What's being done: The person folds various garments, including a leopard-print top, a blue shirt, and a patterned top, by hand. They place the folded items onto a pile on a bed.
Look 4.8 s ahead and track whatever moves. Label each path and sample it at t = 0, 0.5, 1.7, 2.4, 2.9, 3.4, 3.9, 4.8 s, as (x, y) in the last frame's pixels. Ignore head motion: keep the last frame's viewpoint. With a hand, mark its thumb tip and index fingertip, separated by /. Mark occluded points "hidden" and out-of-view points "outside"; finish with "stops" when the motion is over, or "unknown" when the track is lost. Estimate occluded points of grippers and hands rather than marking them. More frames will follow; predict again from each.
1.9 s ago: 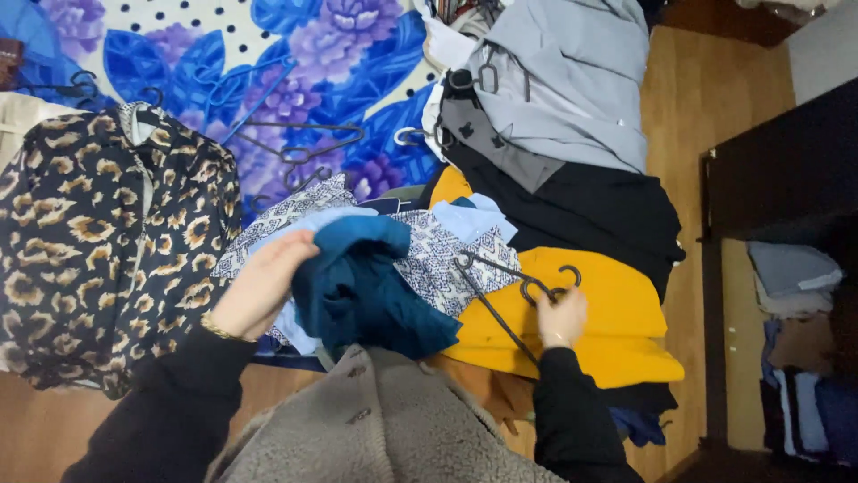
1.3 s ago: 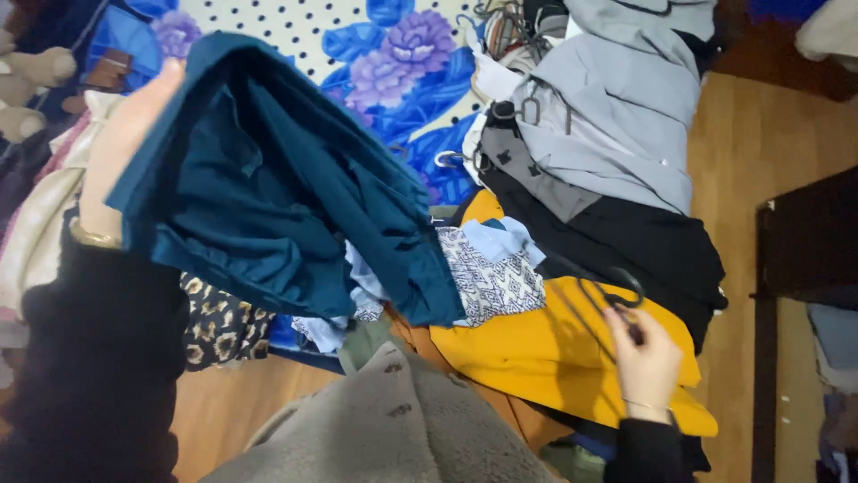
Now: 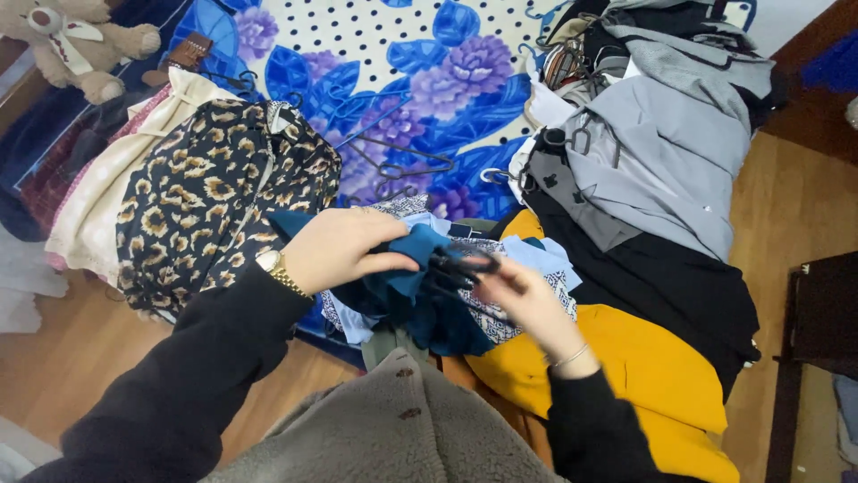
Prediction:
dark teal shirt: (416, 295) (406, 283) (362, 235) (348, 262) (347, 317) (373, 365) (378, 335) (386, 281)
black plastic hanger: (456, 268) (444, 262) (389, 178) (359, 223) (418, 339) (408, 398) (476, 360) (416, 310)
light blue shirt: (351, 319) (351, 319) (351, 319) (351, 319) (351, 319) (351, 319) (351, 319) (409, 278)
left hand: (415, 269)/(401, 247) (398, 249)/(388, 230) (347, 210)/(342, 200) (305, 241)/(304, 221) (270, 248)/(333, 276) (412, 350)/(432, 361) (347, 318)/(355, 326) (353, 265)/(339, 268)
right hand: (473, 278)/(464, 258) (427, 262)/(426, 233) (408, 213)/(413, 190) (396, 251)/(404, 246) (435, 319)/(455, 334) (464, 398)/(491, 367) (497, 358)/(517, 340) (462, 281)/(477, 313)

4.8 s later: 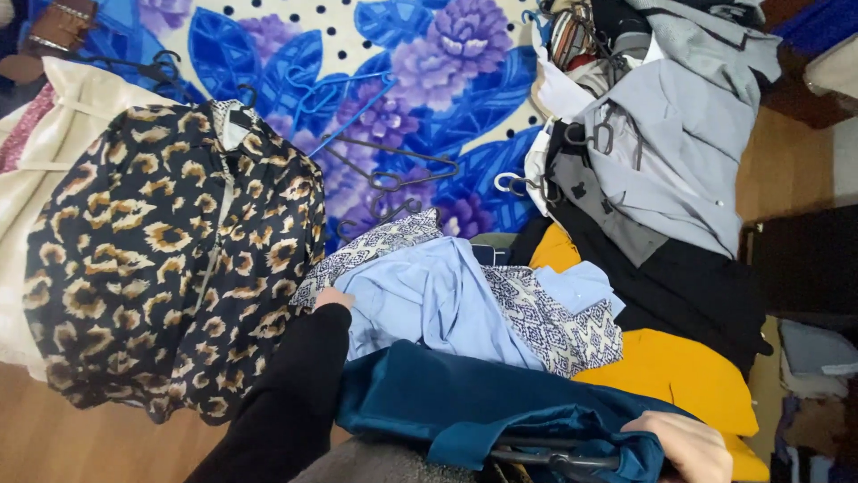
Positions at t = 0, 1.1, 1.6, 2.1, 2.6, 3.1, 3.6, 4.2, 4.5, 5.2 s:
dark teal shirt: (489, 409) (532, 426) (522, 461) outside outside (260, 475) (184, 452) outside (308, 475) (691, 419)
black plastic hanger: (550, 457) (525, 349) (520, 390) (523, 472) outside outside (80, 432) (134, 475) (340, 327) outside
light blue shirt: (422, 302) outside outside outside outside outside outside outside outside (537, 434)
left hand: (353, 293)/(335, 296) (534, 420)/(532, 368) (475, 403)/(478, 371) (444, 477)/(461, 458) outside outside outside/(47, 448) outside (63, 415)/outside (335, 430)/(315, 379)
right hand: (626, 439)/(623, 452) (566, 406)/(578, 408) (565, 445)/(569, 448) (664, 480)/(610, 411) (467, 429)/(444, 401) (487, 351)/(512, 366) outside (428, 464)/(465, 454) outside/(563, 456) outside

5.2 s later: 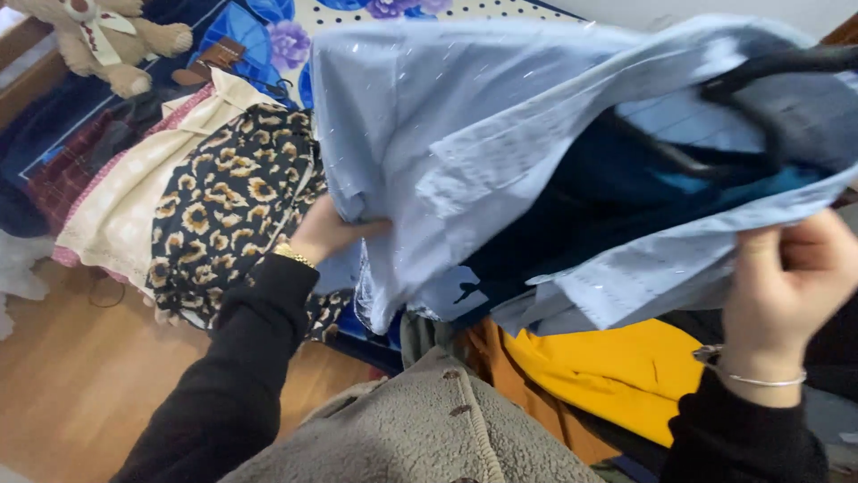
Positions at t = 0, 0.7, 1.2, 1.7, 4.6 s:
dark teal shirt: (603, 201) (806, 438) (799, 437) (790, 435) (590, 368)
black plastic hanger: (724, 107) hidden hidden hidden (596, 318)
light blue shirt: (509, 174) (570, 419) (599, 448) (584, 440) (503, 358)
left hand: (386, 229)/(377, 207) (421, 321)/(450, 302) (573, 422)/(592, 416) (517, 390)/(513, 402) unknown
right hand: (756, 199)/(757, 247) (755, 461)/(761, 402) unknown

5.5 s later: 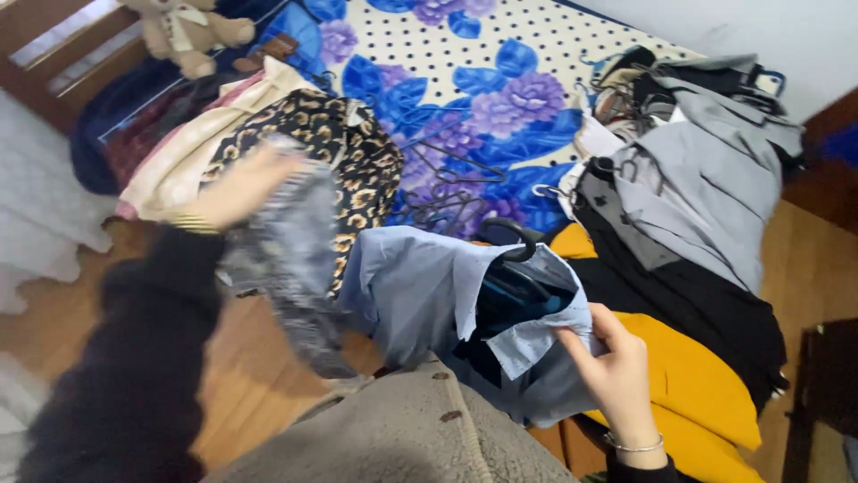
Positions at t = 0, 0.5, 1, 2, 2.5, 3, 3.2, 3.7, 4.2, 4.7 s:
dark teal shirt: (516, 302) (460, 292) (450, 314) (387, 365) (292, 385) (234, 347) (239, 357) (227, 359) (257, 314) (248, 259)
black plastic hanger: (520, 258) (455, 259) (444, 274) (368, 365) (244, 391) (215, 349) (229, 354) (217, 356) (230, 294) (203, 237)
light blue shirt: (436, 302) (478, 342) (474, 336) (416, 334) (309, 344) (271, 341) (277, 359) (263, 358) (221, 319) (223, 252)
navy and white patterned shirt: (288, 255) (385, 272) (355, 294) (264, 296) (19, 223) (130, 259) (132, 290) (130, 303) (123, 319) (200, 252)
left hand: (289, 173)/(304, 163) (458, 191)/(434, 215) (401, 288)/(399, 271) (306, 338)/(340, 301) (211, 320)/(236, 311) (144, 326)/(197, 276) (145, 352)/(198, 314) (126, 361)/(189, 325) (173, 334)/(195, 313) (181, 284)/(200, 268)
right hand: (558, 331)/(565, 317) (495, 323)/(500, 314) (487, 342)/(478, 318) (444, 287)/(431, 286) (331, 312)/(321, 256) (348, 266)/(338, 263) (331, 331)/(334, 324) (355, 331)/(363, 343) (333, 347)/(346, 346) (278, 320)/(301, 317)

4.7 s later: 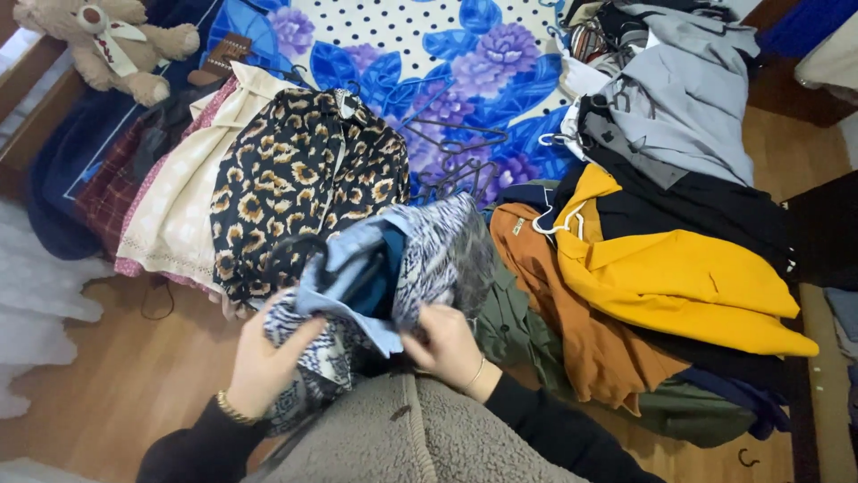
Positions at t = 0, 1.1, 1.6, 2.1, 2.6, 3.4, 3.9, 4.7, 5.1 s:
dark teal shirt: (373, 275) (398, 266) (424, 281) (387, 274) (412, 278) (452, 245) (467, 259) (486, 289) (498, 272)
black plastic hanger: (322, 266) (334, 251) (385, 247) (379, 247) (412, 225) (460, 200) (467, 232) (479, 258) (497, 234)
light blue shirt: (346, 275) (359, 290) (376, 280) (361, 273) (380, 276) (429, 256) (456, 241) (474, 274) (484, 257)
navy and white patterned shirt: (402, 275) (410, 245) (395, 280) (411, 273) (382, 290) (423, 262) (449, 280) (482, 285) (479, 283)
left hand: (323, 319)/(326, 298) (323, 306)/(308, 268) (353, 292)/(350, 245) (339, 288)/(347, 233) (344, 238)/(355, 220) (387, 270)/(387, 242) (456, 247)/(449, 232) (499, 219)/(480, 231) (471, 237)/(470, 230)
right hand: (403, 328)/(423, 318) (501, 263)/(498, 246) (507, 248)/(499, 235) (491, 310)/(491, 292) (479, 289)/(468, 264) (516, 274)/(508, 250) (523, 276)/(517, 265) (545, 287)/(537, 271) (556, 278)/(549, 256)

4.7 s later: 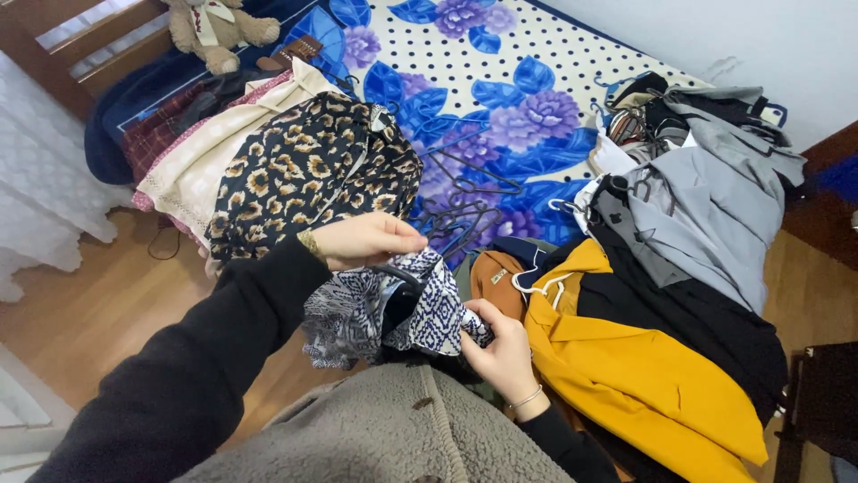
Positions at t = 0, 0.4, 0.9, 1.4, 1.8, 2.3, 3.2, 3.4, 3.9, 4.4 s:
dark teal shirt: (398, 311) (419, 300) (415, 291) (437, 311) (431, 320) (431, 319) (434, 292) (432, 290) (413, 285) (439, 295)
black plastic hanger: (402, 279) (429, 264) (421, 253) (429, 262) (434, 263) (423, 268) (429, 227) (433, 222) (416, 230) (443, 230)
light blue shirt: (391, 293) (409, 281) (397, 268) (400, 271) (408, 272) (395, 275) (395, 259) (393, 243) (346, 276) (405, 237)
navy and white patterned shirt: (395, 306) (396, 304) (384, 291) (380, 288) (368, 289) (369, 289) (373, 267) (359, 242) (347, 228) (356, 247)
left hand: (427, 247)/(407, 253) (398, 257)/(404, 251) (381, 277)/(376, 260) (379, 265)/(384, 252) (383, 263)/(388, 255) (369, 264)/(375, 254) (382, 242)/(365, 212) (394, 267)/(363, 205) (325, 176)/(329, 154) (393, 289)/(372, 264)
right hand: (461, 330)/(459, 313) (473, 325)/(471, 300) (496, 286)/(481, 269) (528, 271)/(509, 264) (459, 303)/(457, 249) (508, 281)/(486, 272) (474, 295)/(470, 265) (471, 289)/(468, 259) (470, 297)/(465, 265) (478, 295)/(478, 269)

